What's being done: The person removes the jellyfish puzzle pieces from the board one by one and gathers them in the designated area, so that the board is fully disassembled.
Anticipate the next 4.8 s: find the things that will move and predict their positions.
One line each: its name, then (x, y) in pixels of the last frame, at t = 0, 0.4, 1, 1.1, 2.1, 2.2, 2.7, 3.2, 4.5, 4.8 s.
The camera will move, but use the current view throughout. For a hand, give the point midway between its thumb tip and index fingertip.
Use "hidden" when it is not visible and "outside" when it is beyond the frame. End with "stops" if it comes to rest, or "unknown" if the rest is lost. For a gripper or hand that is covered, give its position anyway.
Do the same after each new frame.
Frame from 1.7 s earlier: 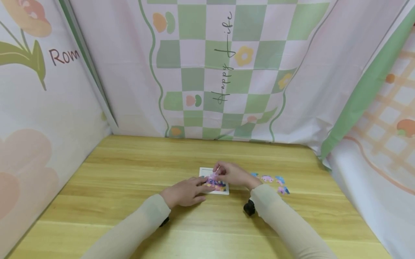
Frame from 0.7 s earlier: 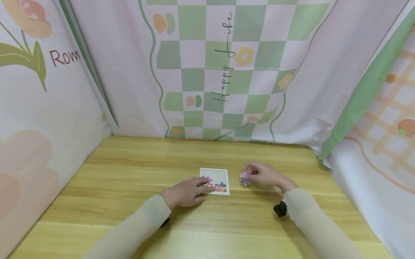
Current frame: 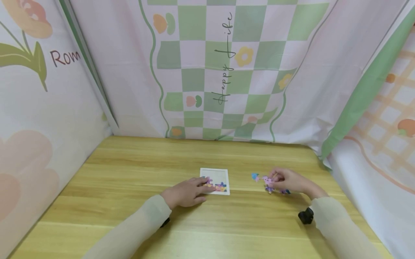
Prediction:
right hand: (278, 183) (279, 185) (278, 186) (278, 186) (269, 184) (267, 183) (252, 181) (232, 179) (217, 181) (218, 180)

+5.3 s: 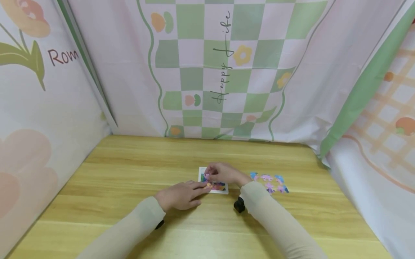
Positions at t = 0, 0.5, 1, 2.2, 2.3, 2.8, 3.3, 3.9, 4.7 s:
green and pink puzzle piece: (206, 178) (207, 176) (221, 177) (257, 183) stops
right hand: (214, 177) (217, 175) (231, 175) (267, 181) (266, 181) (266, 182) (265, 182) (261, 181) (238, 183)

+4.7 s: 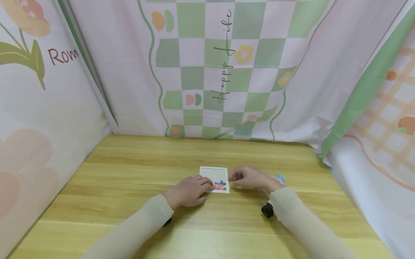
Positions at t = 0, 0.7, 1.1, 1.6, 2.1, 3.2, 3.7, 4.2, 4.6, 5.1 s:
blue and orange corner puzzle piece: (222, 186) (222, 186) (223, 185) (223, 184) (223, 184) (262, 187) (285, 194) (289, 197) stops
right hand: (239, 183) (231, 185) (231, 185) (231, 184) (231, 184) (271, 185) (294, 191) (298, 196) stops

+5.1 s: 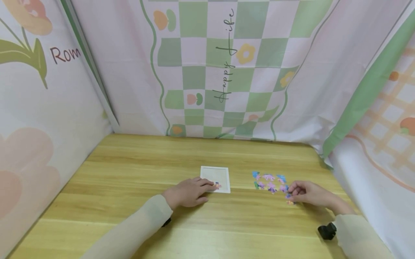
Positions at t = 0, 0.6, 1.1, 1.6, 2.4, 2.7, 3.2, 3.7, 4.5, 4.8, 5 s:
right hand: (297, 195) (298, 192) (290, 187) (270, 183) (232, 184) (226, 184) (223, 185) (223, 185) (222, 184) (227, 184) (234, 184)

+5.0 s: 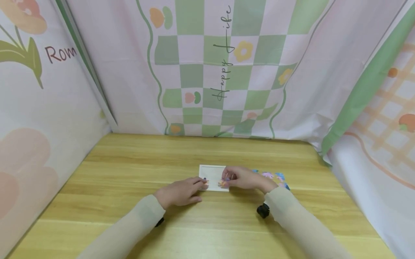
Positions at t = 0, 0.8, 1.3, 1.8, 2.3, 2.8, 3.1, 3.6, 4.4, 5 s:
pink and orange edge puzzle piece: (223, 183) (261, 191) (273, 195) stops
right hand: (232, 183) (270, 190) (281, 194) (281, 195) (281, 194) (281, 192) (279, 192) (271, 190) (242, 183) (218, 180)

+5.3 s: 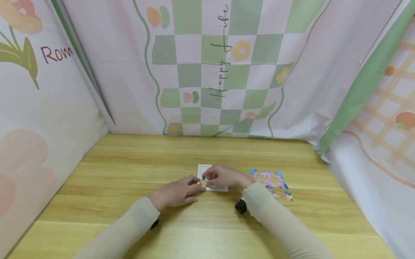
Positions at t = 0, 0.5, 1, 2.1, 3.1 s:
orange corner puzzle piece with dark tab: (203, 183) (203, 183) (204, 182) (222, 182) hidden
right hand: (213, 181) (212, 182) (213, 182) (230, 178) unknown

